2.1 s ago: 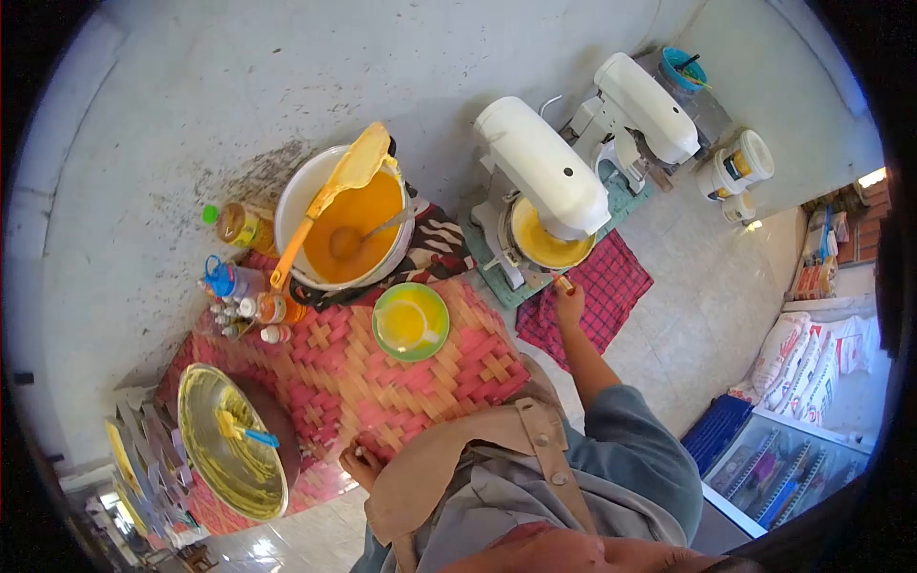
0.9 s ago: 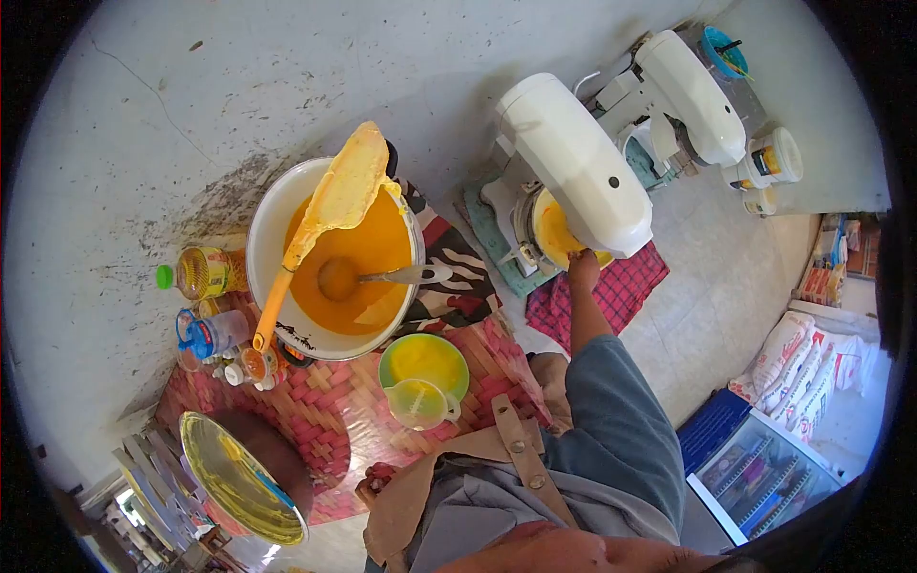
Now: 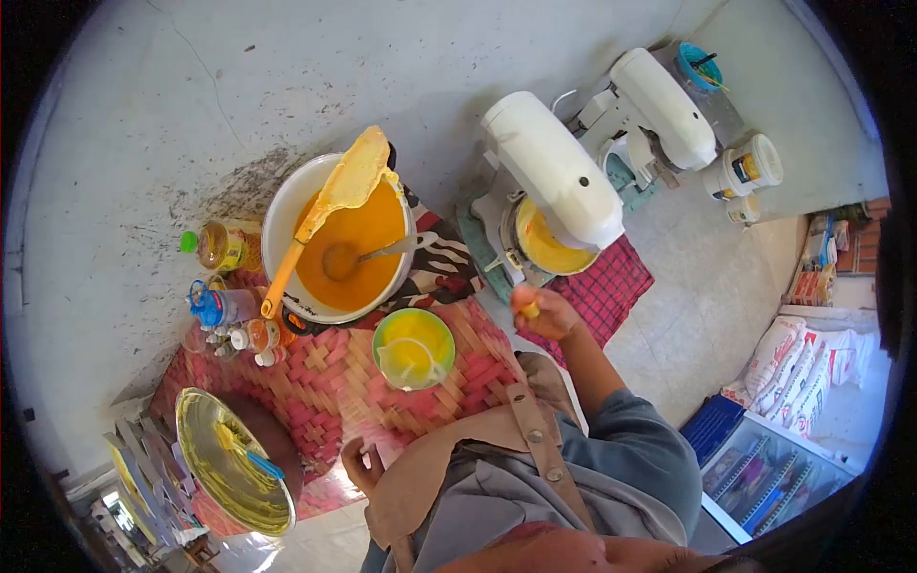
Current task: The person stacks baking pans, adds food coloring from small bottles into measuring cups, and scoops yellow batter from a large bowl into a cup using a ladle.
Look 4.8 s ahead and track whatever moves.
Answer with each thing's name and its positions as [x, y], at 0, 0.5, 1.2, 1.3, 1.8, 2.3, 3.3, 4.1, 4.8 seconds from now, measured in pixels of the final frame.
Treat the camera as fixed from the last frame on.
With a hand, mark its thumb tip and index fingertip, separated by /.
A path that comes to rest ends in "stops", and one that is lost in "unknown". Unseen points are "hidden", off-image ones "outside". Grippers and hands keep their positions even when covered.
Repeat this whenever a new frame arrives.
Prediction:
small yellow food coloring bottle: [527, 308] [435, 419] [424, 456] [425, 461] [417, 461] [425, 461] [210, 402] hidden hidden
small white bottle cap: hidden [386, 419] [402, 456] [405, 456] [390, 467] [396, 463] hidden hidden hidden
metal ladle: [375, 254] [375, 254] [375, 254] [375, 254] [375, 254] hidden hidden [368, 245] [380, 276]
left hand: [372, 448]/[359, 444] [377, 423]/[380, 415] [389, 449]/[397, 452] [392, 449]/[402, 455] [392, 468]/[392, 461] [401, 468]/[401, 457] [209, 406]/[201, 398] [298, 456]/[286, 434] [445, 485]/[445, 484]
right hand: [539, 299]/[514, 295] [438, 433]/[422, 417] [436, 463]/[415, 455] [436, 466]/[414, 466] [417, 464]/[412, 452] [423, 461]/[421, 449] [438, 408]/[429, 399] [400, 228]/[409, 202] [404, 247]/[404, 255]

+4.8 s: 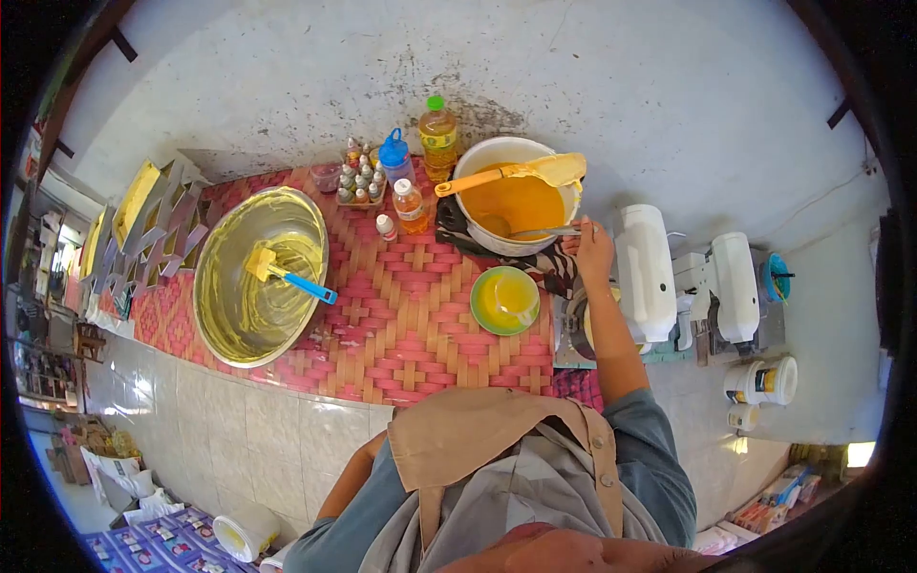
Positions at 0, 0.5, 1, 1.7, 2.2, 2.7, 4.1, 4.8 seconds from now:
metal ladle: [533, 233] [555, 230] [574, 286] [570, 274] [539, 205] [543, 233] [553, 216] [541, 235]
clear plastic measuring cup: [513, 295] [513, 295] [513, 295] [511, 290] [507, 279] stops
left hand: [411, 443]/[407, 446] [391, 452]/[382, 452] [390, 431]/[383, 430] [510, 326]/[515, 319] [515, 314]/[517, 305] [510, 375]/[511, 362] [391, 399]/[403, 403] [402, 377]/[416, 378]
right hand: [586, 217]/[574, 225] [624, 221]/[607, 227] [648, 291]/[630, 289] [641, 301]/[628, 295] [572, 218]/[570, 215] [601, 229]/[588, 232] stops

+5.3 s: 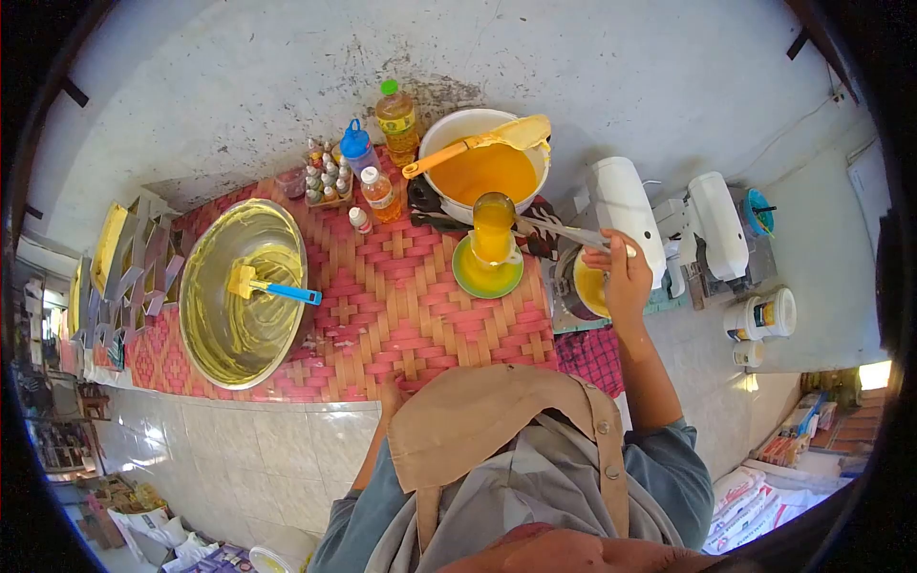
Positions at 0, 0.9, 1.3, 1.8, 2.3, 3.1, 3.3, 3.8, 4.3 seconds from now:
metal ladle: [545, 226] [523, 172] [500, 196] [537, 198] [544, 238] [503, 183] [501, 197] [533, 195] [545, 234]
right hand: [616, 239]/[603, 232] [564, 186]/[557, 182] [557, 183]/[545, 188] [612, 194]/[594, 196] [606, 292]/[598, 274] [546, 187]/[538, 185] [556, 186]/[543, 189] [604, 189]/[585, 192] [607, 282]/[601, 264]

